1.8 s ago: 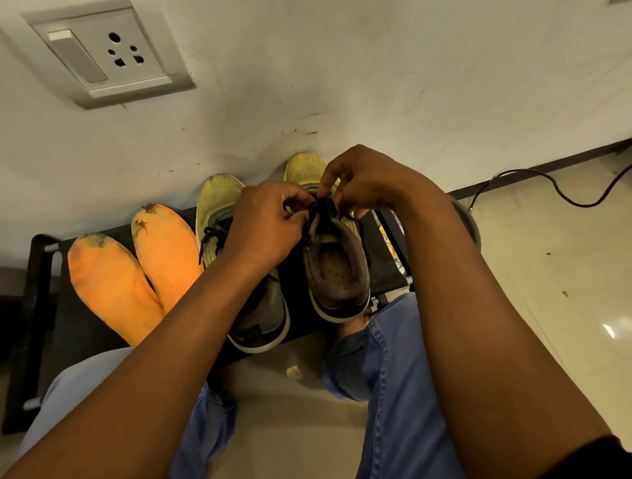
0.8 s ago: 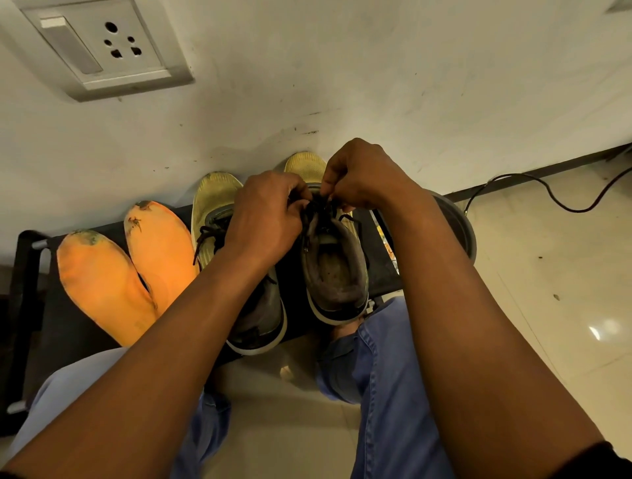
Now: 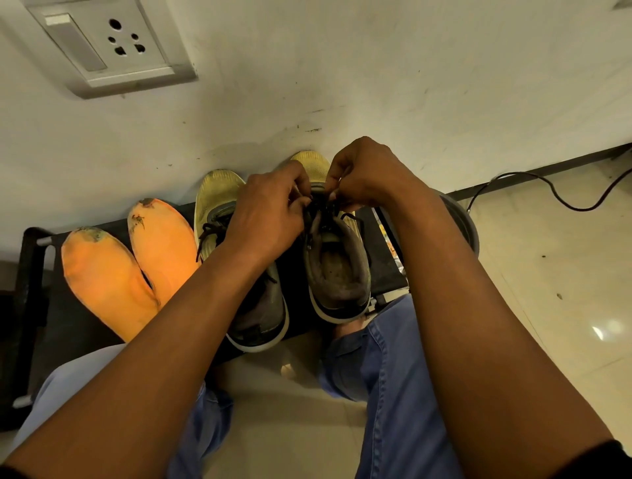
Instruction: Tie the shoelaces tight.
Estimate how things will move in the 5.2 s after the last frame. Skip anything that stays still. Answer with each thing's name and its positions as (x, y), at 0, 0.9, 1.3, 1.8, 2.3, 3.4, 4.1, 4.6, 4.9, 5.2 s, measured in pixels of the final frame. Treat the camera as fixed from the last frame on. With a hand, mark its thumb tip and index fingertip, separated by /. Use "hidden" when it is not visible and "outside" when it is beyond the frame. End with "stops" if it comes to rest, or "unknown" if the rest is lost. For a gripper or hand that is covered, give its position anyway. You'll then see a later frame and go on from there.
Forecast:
left hand: (306, 199)/(308, 191) (311, 204)/(314, 202) (304, 204)/(309, 197) (303, 196)/(310, 188) (326, 231)/(302, 194) (308, 203)/(309, 200) (294, 206)/(297, 206) (293, 211)/(304, 200) (298, 210)/(306, 203) (288, 209)/(301, 210)
right hand: (341, 194)/(333, 190) (341, 207)/(330, 204) (345, 199)/(328, 204) (340, 203)/(329, 201) (341, 224)/(343, 215) (341, 205)/(344, 217) (344, 209)/(339, 211) (339, 210)/(328, 207) (336, 211)/(326, 208) (341, 211)/(337, 210)

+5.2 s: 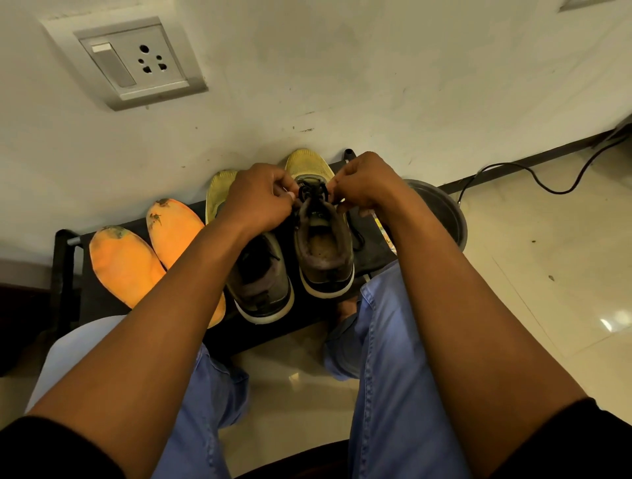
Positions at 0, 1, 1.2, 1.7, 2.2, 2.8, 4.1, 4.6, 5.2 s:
black shoelace: (313, 191) (316, 193) (317, 193) (315, 191) (315, 190) (317, 190) (311, 179) (316, 176) (311, 181)
left hand: (288, 197)/(299, 196) (294, 208)/(295, 209) (299, 212)/(301, 210) (286, 190)/(286, 191) (275, 179)/(276, 181) (285, 178)/(290, 177) (293, 146)/(309, 132) (319, 178)/(306, 155) (305, 170)/(303, 162)
right hand: (335, 196)/(331, 196) (344, 205)/(340, 207) (343, 209)/(341, 208) (345, 197)/(341, 200) (351, 187)/(343, 178) (344, 177)/(336, 179) (303, 172)/(302, 177) (321, 161)/(333, 150) (314, 171)/(316, 185)

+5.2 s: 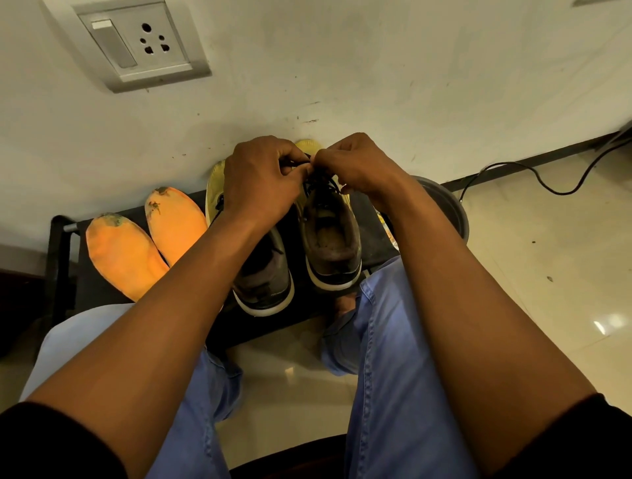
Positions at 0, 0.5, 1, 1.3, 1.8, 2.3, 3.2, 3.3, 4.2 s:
black shoelace: (315, 172) (316, 174) (310, 179) (310, 178) (319, 170) (317, 178) (322, 186) (321, 188) (323, 192)
left hand: (309, 160)/(308, 152) (304, 161)/(309, 161) (301, 165)/(309, 169) (296, 164)/(304, 163) (296, 170)/(300, 172) (296, 168)/(299, 173) (278, 178)/(277, 183) (272, 182)/(272, 186) (306, 196)/(309, 197)
right hand: (318, 162)/(320, 177) (322, 159)/(318, 158) (326, 188)/(308, 175) (310, 180)/(308, 172) (363, 129)/(356, 144) (341, 160)/(329, 150) (365, 168)/(379, 169) (369, 174)/(380, 172) (343, 203)/(345, 200)

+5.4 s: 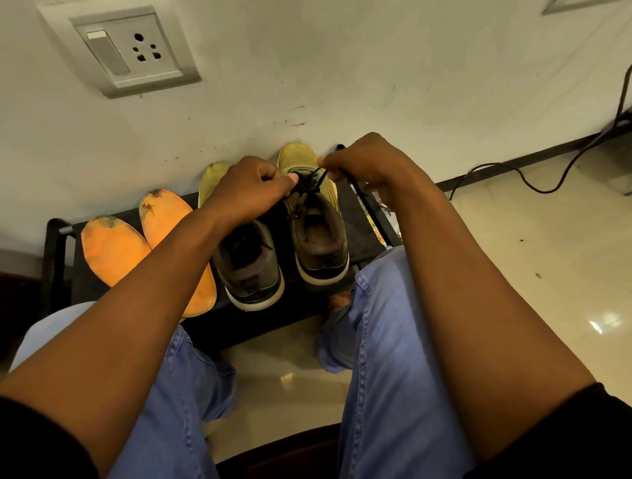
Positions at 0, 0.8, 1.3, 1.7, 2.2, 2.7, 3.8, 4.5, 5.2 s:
black shoelace: (309, 184) (308, 174) (306, 171) (302, 172) (300, 167) (300, 164) (307, 171) stops
left hand: (294, 175)/(280, 200) (295, 159)/(299, 158) (294, 169)/(292, 147) (294, 169)/(285, 144) (298, 162)/(285, 132) (298, 164)/(287, 128) (294, 166)/(286, 132) (297, 156)/(296, 159) (303, 168)/(295, 166)
right hand: (324, 164)/(333, 175) (314, 164)/(308, 156) (315, 165)/(307, 154) (309, 169)/(306, 151) (300, 168)/(302, 140) (304, 168)/(304, 138) (306, 168)/(313, 171) (305, 165)/(312, 168) (308, 166)/(308, 161)

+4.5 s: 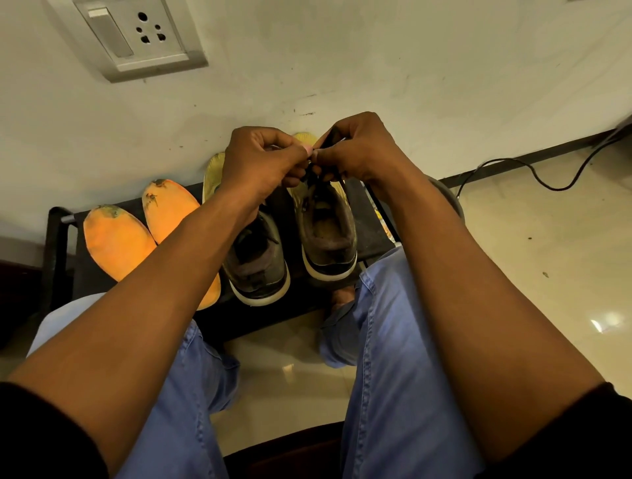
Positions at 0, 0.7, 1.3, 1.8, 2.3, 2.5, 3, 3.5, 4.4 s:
black shoelace: (316, 165) (319, 166) (314, 167) (311, 167) (311, 170) (310, 169) (313, 171) (314, 184) (309, 180)
left hand: (306, 147)/(305, 151) (313, 160)/(304, 158) (312, 166)/(306, 165) (304, 164)/(300, 186) (314, 153)/(312, 162) (309, 149)/(307, 157) (297, 148)/(299, 159) (286, 166)/(282, 175) (284, 179)/(278, 183)
right hand: (314, 157)/(321, 160) (317, 158)/(318, 152) (308, 162)/(313, 156) (307, 164)/(314, 159) (313, 169)/(315, 160) (313, 165)/(318, 159) (330, 175)/(333, 171) (342, 190)/(350, 192) (335, 197)/(337, 169)

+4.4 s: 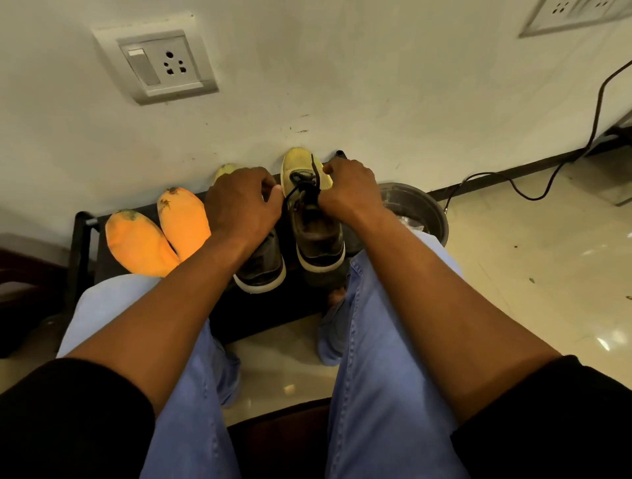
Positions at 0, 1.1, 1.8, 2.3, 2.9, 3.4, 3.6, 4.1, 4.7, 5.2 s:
yellow and grey sneaker: (313, 211) (303, 203) (306, 196) (314, 212) stops
yellow and grey sneaker: (254, 242) (254, 213) (255, 215) (263, 223) stops
orange insole: (141, 246) (141, 246) (141, 246) (148, 256) (164, 257) (162, 250) (159, 248) (154, 248) (160, 247) (154, 250)
orange insole: (186, 225) (186, 225) (186, 225) (194, 238) (195, 234) (196, 230) (194, 229) (199, 229) (197, 230) (189, 233)
left hand: (280, 182)/(275, 186) (276, 271)/(273, 265) (284, 289)/(269, 259) (167, 255)/(152, 252) (132, 259)/(91, 232) (125, 255)/(123, 252) (125, 253)/(122, 248) (122, 248)/(104, 235) (185, 251)/(119, 213) (153, 234)/(119, 215)
right hand: (324, 198)/(326, 175) (312, 247)/(310, 245) (290, 253)/(292, 224) (197, 269)/(193, 247) (181, 292)/(185, 263) (194, 285)/(204, 268) (194, 283)/(204, 266) (195, 280)/(201, 278) (183, 276)/(199, 265) (177, 257)/(190, 246)

